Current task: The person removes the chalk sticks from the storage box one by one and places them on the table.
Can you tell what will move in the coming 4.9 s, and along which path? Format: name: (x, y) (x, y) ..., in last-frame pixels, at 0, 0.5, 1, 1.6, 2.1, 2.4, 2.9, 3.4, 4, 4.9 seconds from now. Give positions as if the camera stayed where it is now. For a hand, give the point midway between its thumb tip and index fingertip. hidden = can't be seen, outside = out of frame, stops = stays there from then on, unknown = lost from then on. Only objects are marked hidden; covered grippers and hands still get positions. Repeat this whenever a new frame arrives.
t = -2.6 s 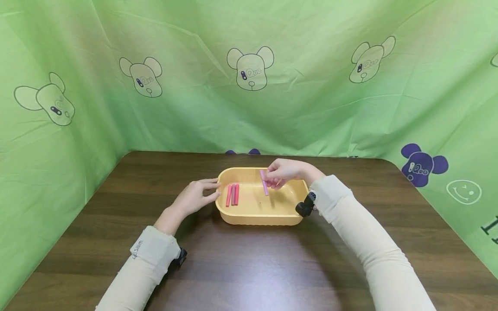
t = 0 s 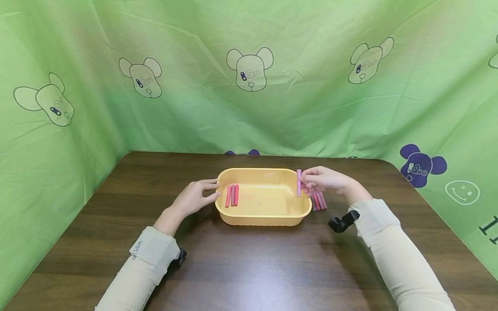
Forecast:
light purple chalk stick: (299, 183) (310, 182) (318, 185) (327, 191) (329, 195) (327, 196) stops
right hand: (313, 182) (323, 181) (331, 184) (341, 189) (342, 193) (341, 194) (339, 196) (339, 197) (336, 189) (313, 175)

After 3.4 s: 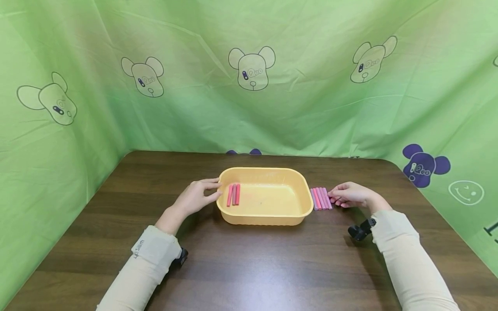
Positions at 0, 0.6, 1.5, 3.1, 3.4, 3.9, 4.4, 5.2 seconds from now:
right hand: (341, 197) (338, 189) (315, 174) (276, 174) (273, 175) (266, 179) (260, 185) (255, 193)

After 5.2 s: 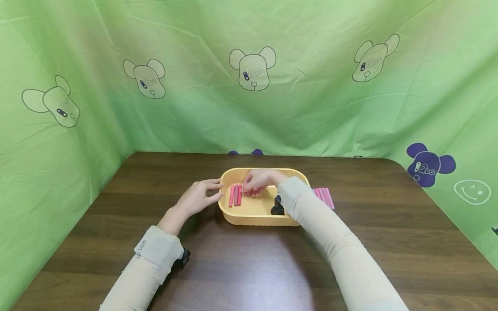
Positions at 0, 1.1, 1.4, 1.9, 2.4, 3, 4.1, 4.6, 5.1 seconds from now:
bright pink-red chalk stick: (240, 195) (239, 195) (241, 195) (242, 195) (244, 192) (250, 186) (263, 183) (269, 183) (274, 183)
right hand: (257, 193) (254, 193) (255, 193) (256, 193) (258, 190) (265, 185) (278, 182) (283, 182) (289, 182)

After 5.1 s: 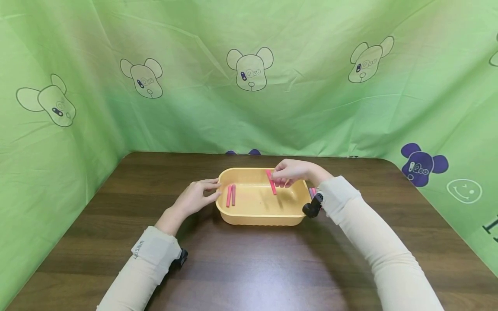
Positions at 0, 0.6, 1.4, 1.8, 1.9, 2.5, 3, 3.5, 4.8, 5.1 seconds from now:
bright pink-red chalk stick: (272, 182) (282, 181) (299, 179) (308, 179) (310, 180) (323, 185) (331, 190) (333, 195) (330, 197) (329, 197)
right hand: (286, 181) (299, 181) (314, 179) (322, 178) (324, 178) (337, 184) (345, 189) (347, 192) (343, 197) (342, 197)

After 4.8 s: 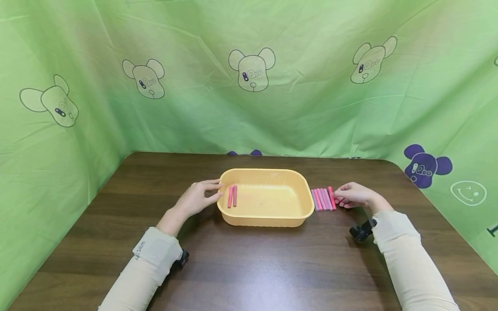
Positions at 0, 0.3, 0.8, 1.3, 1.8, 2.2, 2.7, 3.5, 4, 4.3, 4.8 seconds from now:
right hand: (345, 198) (345, 198) (344, 192) (330, 179) (311, 175) (298, 175) (285, 177) (271, 178) (263, 181) (259, 183) (255, 187)

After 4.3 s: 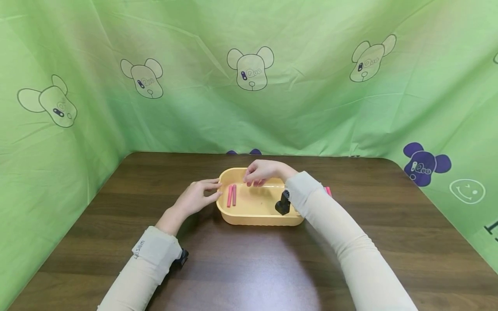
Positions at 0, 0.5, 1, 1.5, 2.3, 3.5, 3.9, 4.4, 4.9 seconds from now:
dusky pink chalk stick: (234, 195) (234, 195) (234, 195) (234, 195) (234, 195) (238, 194) (240, 188) (244, 184) (249, 180)
right hand: (258, 182) (254, 187) (251, 192) (251, 194) (248, 193) (251, 193) (254, 186) (259, 183) (264, 179)

